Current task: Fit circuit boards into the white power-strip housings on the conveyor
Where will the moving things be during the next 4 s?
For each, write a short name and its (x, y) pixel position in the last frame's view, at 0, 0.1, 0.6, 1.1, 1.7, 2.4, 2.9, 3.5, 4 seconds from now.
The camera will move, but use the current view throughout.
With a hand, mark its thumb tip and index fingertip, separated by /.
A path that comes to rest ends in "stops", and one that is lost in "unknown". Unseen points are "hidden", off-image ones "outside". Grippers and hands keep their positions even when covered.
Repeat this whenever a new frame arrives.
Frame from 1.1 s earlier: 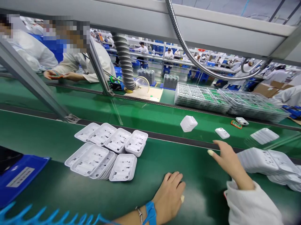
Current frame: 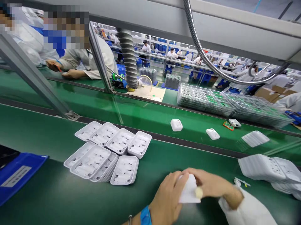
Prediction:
stack of white housings: (189, 189) (187, 189) (176, 181) (170, 171) (166, 170) stops
small stack of white housings: (176, 125) (176, 125) (169, 122) (190, 162) (182, 193) (170, 214) (163, 218) (166, 167) (166, 167)
white plastic housing: (213, 134) (213, 134) (213, 134) (213, 134) (213, 134) (213, 134) (213, 134) (213, 134) (168, 118)
left hand: (178, 198)/(189, 174) (178, 197)/(185, 174) (169, 182)/(171, 167) (166, 168)/(164, 159) (173, 188)/(174, 172) (162, 198)/(166, 189) (155, 198)/(160, 193) (155, 195)/(149, 173) (154, 190)/(148, 171)

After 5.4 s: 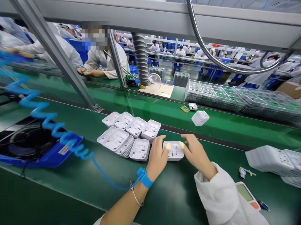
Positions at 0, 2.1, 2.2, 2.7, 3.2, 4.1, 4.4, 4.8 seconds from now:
stack of white housings: (200, 117) (162, 153) (163, 154) (164, 157) (142, 193) (145, 183) (144, 188) (144, 188)
small stack of white housings: hidden (180, 109) (180, 109) (181, 112) (204, 155) (190, 205) outside (173, 216)
left hand: (167, 145)/(167, 136) (161, 158)/(158, 144) (161, 156)/(158, 144) (161, 159)/(158, 144) (138, 190)/(140, 173) (139, 191)/(136, 173) outside outside/(143, 194)
right hand: (183, 141)/(183, 135) (179, 114)/(184, 105) (179, 113)/(184, 104) (180, 117)/(184, 104) (203, 159)/(202, 144) (207, 199)/(189, 193) unknown

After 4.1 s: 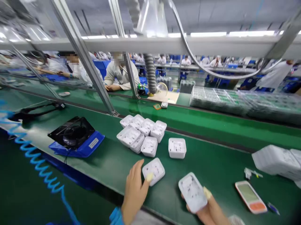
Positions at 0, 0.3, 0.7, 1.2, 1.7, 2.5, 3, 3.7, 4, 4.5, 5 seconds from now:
stack of white housings: (177, 148) (177, 148) (177, 148) (177, 148) (177, 148) (177, 148) (177, 148) (175, 144) (170, 138) stops
stack of white housings: (154, 171) (153, 173) (153, 173) (152, 172) (148, 172) (111, 153) stops
small stack of white housings: (192, 192) (177, 215) (177, 199) (152, 169) hidden hidden hidden hidden hidden hidden hidden
left hand: (149, 176)/(147, 163) (170, 212)/(181, 199) (150, 195)/(153, 175) (139, 170)/(146, 161) (139, 170)/(142, 166) (100, 142)/(99, 133) (113, 145)/(112, 134) (143, 173)/(141, 158) (117, 174)/(106, 162) (93, 163)/(87, 158) (103, 159)/(104, 152)

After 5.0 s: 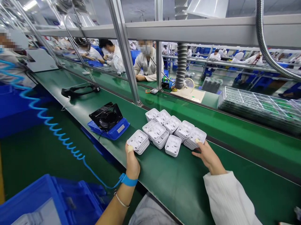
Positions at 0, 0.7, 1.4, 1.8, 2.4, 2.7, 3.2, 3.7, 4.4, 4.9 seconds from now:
orange-framed circuit board: hidden hidden hidden outside outside outside (288, 139) (225, 183) (230, 194) (233, 194)
left hand: (130, 146)/(131, 139) (146, 142)/(138, 128) (145, 137)/(136, 123) (179, 172)/(178, 155) outside (231, 206)/(240, 202) (229, 202)/(236, 198) (208, 165)/(210, 161) (215, 169)/(211, 166) (218, 173)/(218, 174)
right hand: (195, 139)/(197, 134) (189, 157)/(186, 152) (176, 152)/(177, 144) (216, 153)/(215, 147) (235, 153)/(235, 144) (279, 155)/(292, 153) (289, 144)/(291, 144) (220, 198)/(214, 184) (228, 167)/(225, 165) (229, 179)/(223, 177)

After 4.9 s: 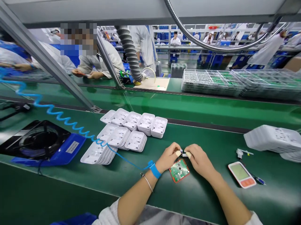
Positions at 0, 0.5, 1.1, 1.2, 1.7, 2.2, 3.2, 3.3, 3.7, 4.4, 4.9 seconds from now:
orange-framed circuit board: (179, 171) (184, 162) (180, 164) (180, 164) (179, 164) (180, 178) (182, 175) (183, 176) (180, 182) (184, 177) (189, 179)
white plastic housing: hidden hidden hidden hidden hidden hidden (160, 125) (161, 126) (175, 157) (176, 164) (178, 164)
left hand: (181, 152)/(181, 152) (181, 150)/(181, 151) (181, 152)/(182, 154) (181, 153)/(181, 154) (174, 146)/(175, 143) (177, 170)/(181, 166) (157, 117)/(159, 117) (157, 115)/(159, 116) (169, 145)/(173, 145) (173, 165)/(179, 150) (176, 155)/(180, 151)
right hand: (190, 153)/(186, 154) (190, 151)/(186, 150) (188, 152)/(184, 154) (187, 152)/(184, 154) (187, 146)/(184, 141) (178, 149)/(182, 149) (183, 152)/(181, 149) (183, 152)/(181, 150) (184, 162)/(182, 161) (187, 158)/(178, 154) (185, 154)/(182, 150)

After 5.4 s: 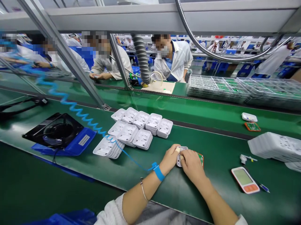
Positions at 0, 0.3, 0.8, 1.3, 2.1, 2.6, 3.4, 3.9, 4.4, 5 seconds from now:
orange-framed circuit board with display: (245, 180) (245, 180) (245, 180) (245, 180) (245, 180) (245, 180) (224, 171) (190, 169) (173, 163) (166, 162)
orange-framed circuit board: (200, 160) (193, 161) (186, 160) (189, 162) (189, 156) (189, 153) (179, 108) stops
white plastic housing: (182, 156) (178, 158) (174, 157) (176, 159) (179, 159) (179, 142) (186, 104) stops
left hand: (179, 149)/(182, 148) (178, 149)/(182, 148) (178, 150)/(182, 148) (178, 150)/(181, 149) (179, 152)/(185, 147) (175, 146)/(176, 139) (184, 158)/(187, 152) (190, 174)/(191, 159) (173, 159)/(178, 154) (185, 161)/(186, 159)
right hand: (183, 157)/(181, 157) (183, 157)/(181, 158) (182, 156)/(181, 158) (181, 158)/(180, 160) (185, 161)/(184, 153) (187, 145)/(187, 141) (219, 174)/(222, 164) (199, 151)/(195, 144) (195, 145)/(192, 145) (186, 144)/(184, 145)

